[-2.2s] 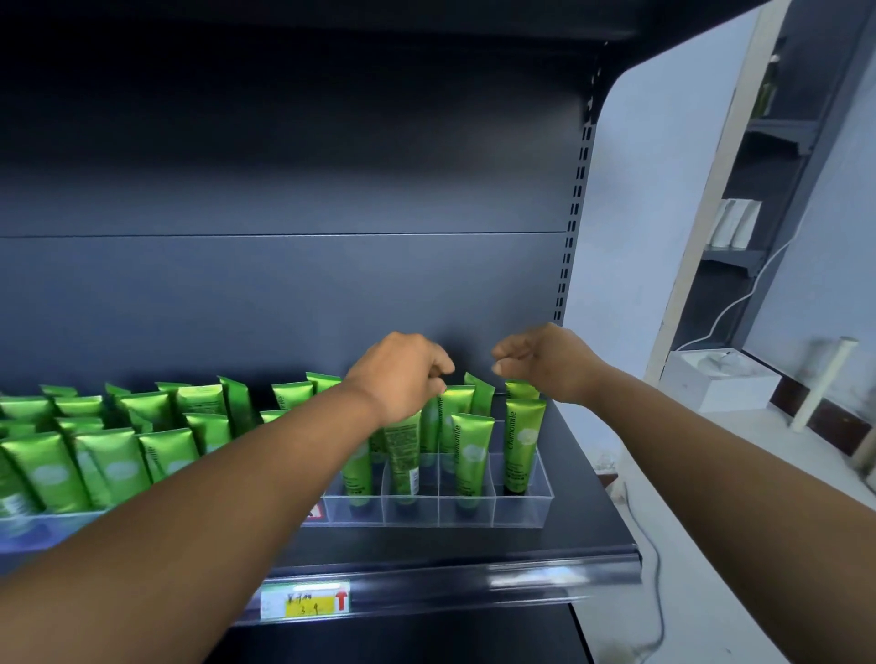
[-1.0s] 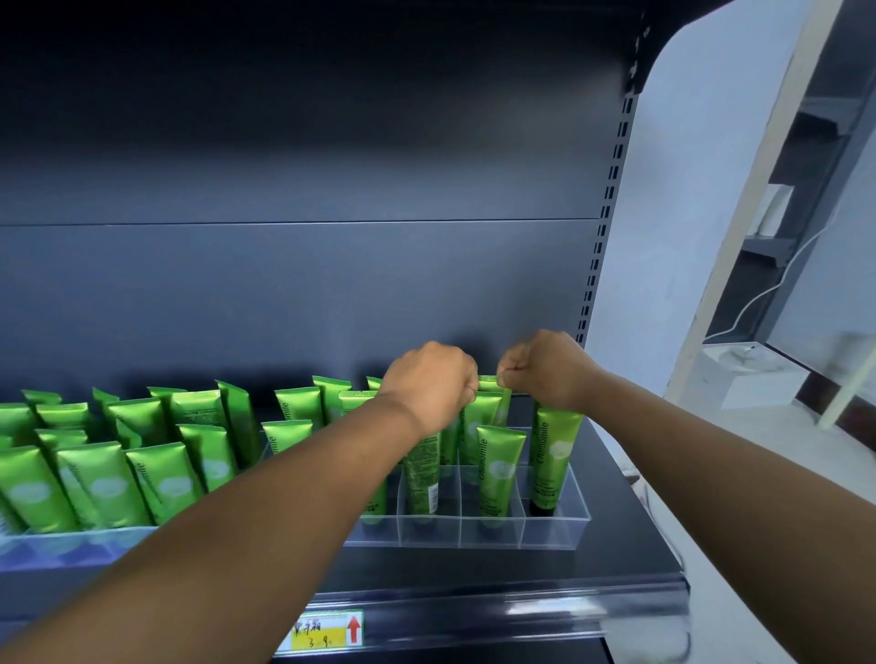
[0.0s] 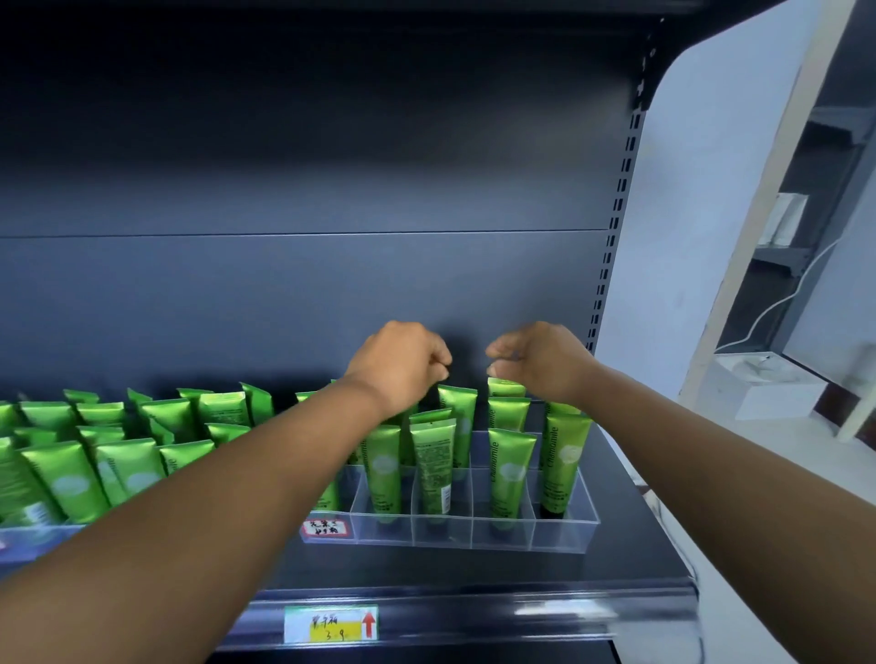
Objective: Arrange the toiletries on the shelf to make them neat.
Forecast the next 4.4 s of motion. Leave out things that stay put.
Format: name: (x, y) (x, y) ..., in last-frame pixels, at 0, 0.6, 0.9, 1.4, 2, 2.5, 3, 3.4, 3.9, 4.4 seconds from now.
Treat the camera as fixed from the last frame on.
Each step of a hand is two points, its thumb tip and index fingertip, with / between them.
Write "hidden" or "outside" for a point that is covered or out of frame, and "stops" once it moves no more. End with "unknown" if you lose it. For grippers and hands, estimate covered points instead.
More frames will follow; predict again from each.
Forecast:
left hand: (442, 369)/(449, 362) (413, 389)/(425, 380) (426, 396)/(433, 398) (405, 375)/(419, 367) (384, 375)/(396, 369) (363, 395)/(377, 390) (360, 389)/(383, 388) (361, 392)/(383, 396) (406, 405)/(384, 398) (349, 394)/(382, 378)
right hand: (487, 364)/(487, 352) (464, 389)/(461, 393) (463, 387)/(458, 391) (463, 372)/(460, 382) (441, 374)/(442, 378) (414, 383)/(408, 388) (409, 382)/(405, 385) (414, 379)/(410, 386) stops

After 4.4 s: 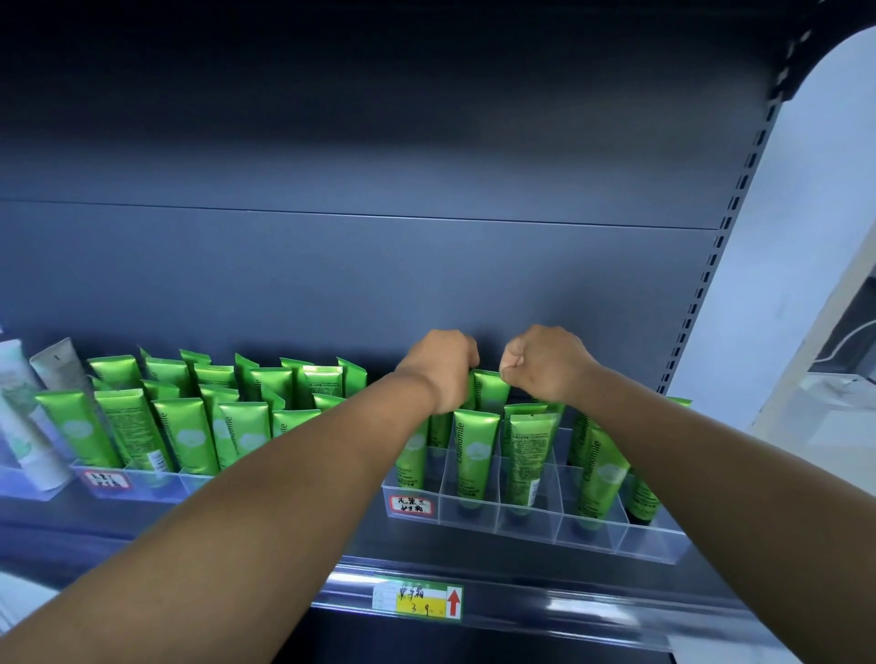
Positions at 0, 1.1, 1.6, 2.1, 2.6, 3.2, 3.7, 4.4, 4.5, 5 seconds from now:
green cosmetic tube: (553, 405) (553, 405) (553, 405) (553, 405) (554, 406) (555, 384) stops
green cosmetic tube: (524, 409) (524, 409) (524, 409) (529, 409) (525, 403) (545, 403) stops
green cosmetic tube: (467, 397) (490, 397) (487, 398) hidden hidden hidden hidden hidden hidden hidden
green cosmetic tube: (528, 459) (528, 459) (528, 459) (528, 459) (528, 459) (528, 459) (528, 459) (529, 478) stops
left hand: (443, 378)/(474, 365) (468, 368)/(491, 374) (463, 378)/(485, 378) (510, 400)/(520, 401) (508, 379)/(526, 381) (530, 377)/(540, 387) (533, 379)/(541, 379) (539, 405)/(548, 398) (534, 405)/(553, 406) (536, 416)/(545, 421)
right hand: (510, 367)/(505, 376) (503, 366)/(512, 380) (500, 367)/(497, 374) (559, 375)/(559, 388) (562, 372)/(564, 383) (552, 364)/(558, 382) (552, 363)/(545, 356) (595, 405)/(580, 404) (604, 403)/(587, 401) (620, 423)/(613, 438)

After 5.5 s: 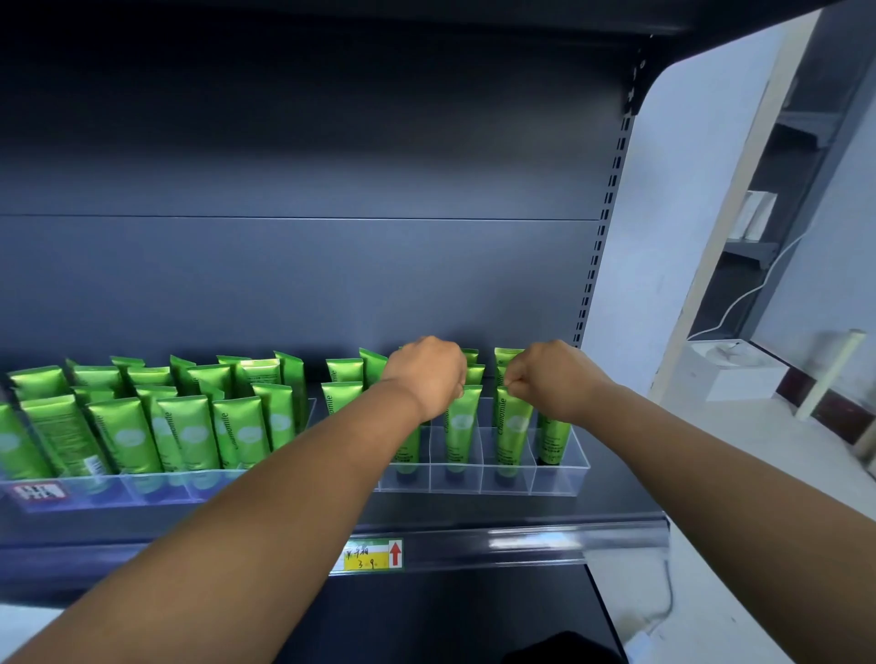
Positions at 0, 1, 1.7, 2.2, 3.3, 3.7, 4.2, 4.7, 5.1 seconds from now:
green cosmetic tube: hidden hidden (372, 380) (372, 380) (367, 356) (365, 356) (364, 353) hidden hidden
green cosmetic tube: hidden hidden hidden (342, 372) (361, 376) (363, 375) (362, 373) hidden hidden
left hand: (455, 381)/(459, 384) (369, 366)/(381, 356) (334, 380)/(354, 383) (323, 349)/(335, 341) (339, 361)/(350, 367) (341, 361)/(350, 366) (320, 344)/(314, 343) (222, 343)/(215, 287) (210, 350)/(214, 302)
right hand: (521, 381)/(523, 399) (423, 378)/(416, 355) (404, 381)/(410, 394) (402, 332)/(398, 333) (376, 335)/(371, 350) (375, 342)/(370, 356) (353, 335)/(355, 323) (248, 332)/(266, 291) (247, 324)/(272, 306)

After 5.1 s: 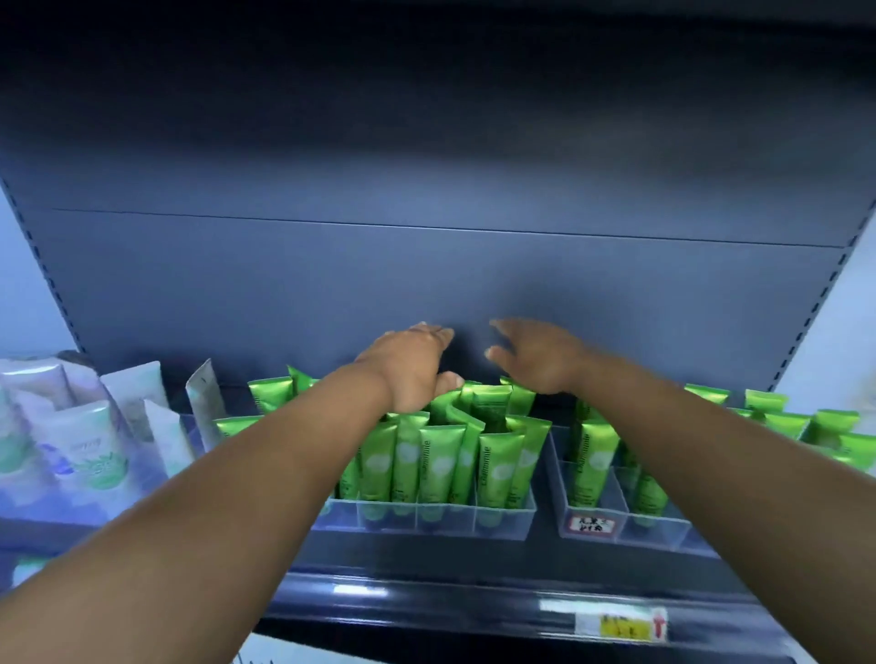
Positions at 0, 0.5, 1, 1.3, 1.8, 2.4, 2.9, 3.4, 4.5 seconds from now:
green cosmetic tube: (519, 400) (519, 399) (515, 401) (514, 400) (512, 399) (511, 386) (506, 383) hidden hidden
green cosmetic tube: (489, 405) (493, 403) (491, 415) (489, 413) (491, 413) (505, 411) stops
green cosmetic tube: hidden hidden hidden hidden hidden hidden hidden (427, 376) (459, 390)
left hand: (460, 374)/(448, 320) (486, 386)/(503, 376) (499, 374)/(497, 365) (480, 382)/(502, 391) (492, 384)/(497, 381) (495, 384)/(501, 388) (483, 369)/(488, 361) (410, 365)/(420, 362) (441, 389)/(444, 384)
right hand: (488, 347)/(496, 326) (536, 377)/(524, 372) (533, 380)/(528, 387) (530, 373)/(521, 383) (525, 370)/(521, 383) (520, 371)/(514, 382) (510, 366)/(511, 370) (459, 363)/(459, 361) (470, 370)/(463, 377)

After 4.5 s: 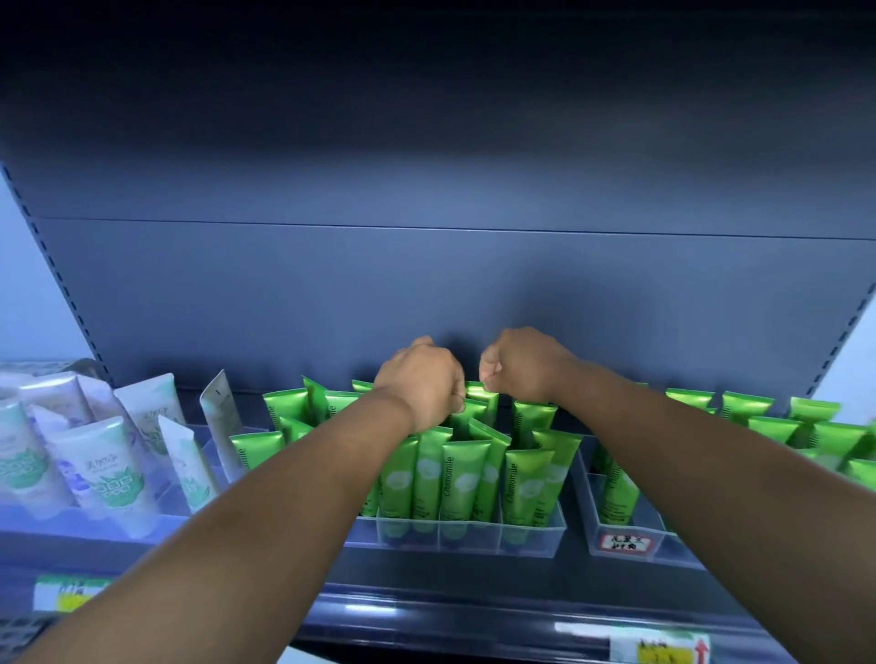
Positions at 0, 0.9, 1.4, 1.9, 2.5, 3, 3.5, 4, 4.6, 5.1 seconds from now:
green cosmetic tube: hidden hidden hidden (402, 414) (404, 414) (403, 419) (414, 415) (421, 414) stops
left hand: (463, 399)/(465, 394) (478, 403)/(483, 390) (453, 386)/(469, 375) (390, 392)/(408, 379) (399, 393)/(414, 393) (409, 403)/(414, 395) (406, 394)/(409, 398) (412, 397)/(415, 400) (350, 367)/(362, 358) (329, 388)/(342, 390)
right hand: (492, 378)/(485, 385) (494, 386)/(489, 388) (486, 379)/(477, 371) (440, 387)/(438, 380) (444, 378)/(441, 391) (444, 380)/(440, 389) (434, 381)/(428, 387) (434, 379)/(430, 389) (417, 369)/(426, 367) (385, 382)/(380, 389)

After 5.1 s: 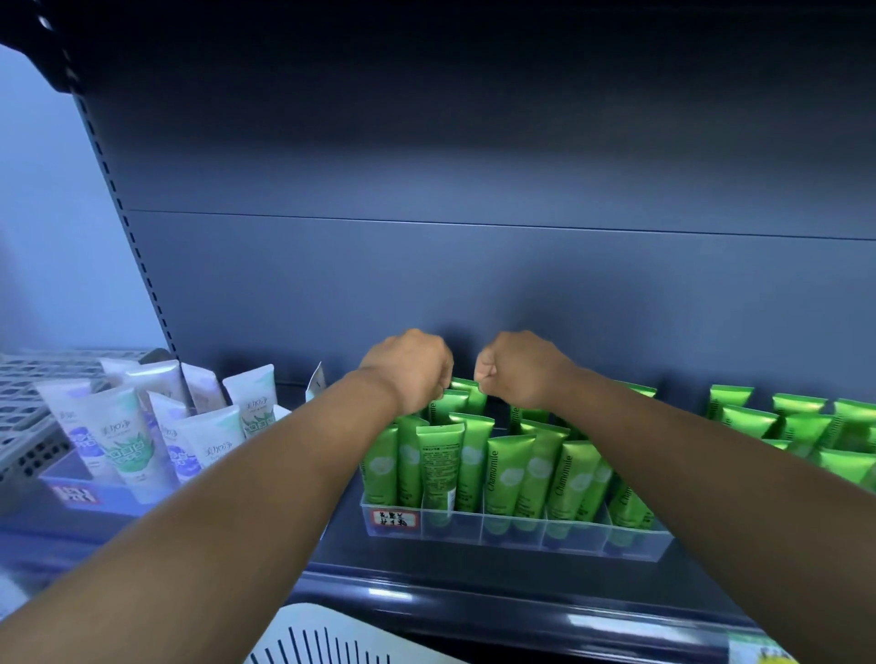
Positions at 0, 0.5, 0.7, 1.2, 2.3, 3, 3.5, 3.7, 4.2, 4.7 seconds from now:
green cosmetic tube: (449, 405) (469, 403) (470, 402) (465, 402) (464, 405) (464, 405) hidden hidden hidden hidden
green cosmetic tube: hidden hidden hidden hidden (389, 402) (408, 399) (394, 402) (394, 402) (394, 402) hidden
left hand: (433, 383)/(446, 386) (455, 379)/(464, 388) (456, 378)/(466, 388) (455, 389)/(460, 388) (372, 383)/(383, 388) (393, 389)/(403, 387) (392, 397)/(386, 398) (383, 414)/(377, 423) (357, 426)/(372, 430) (374, 422)/(386, 422)
right hand: (486, 379)/(479, 386) (491, 365)/(483, 372) (491, 366)/(482, 375) (484, 373)/(478, 379) (431, 369)/(422, 378) (431, 366)/(425, 377) (415, 385)/(420, 391) (403, 413)/(420, 412) (419, 396)/(412, 407) (407, 403)/(411, 416)

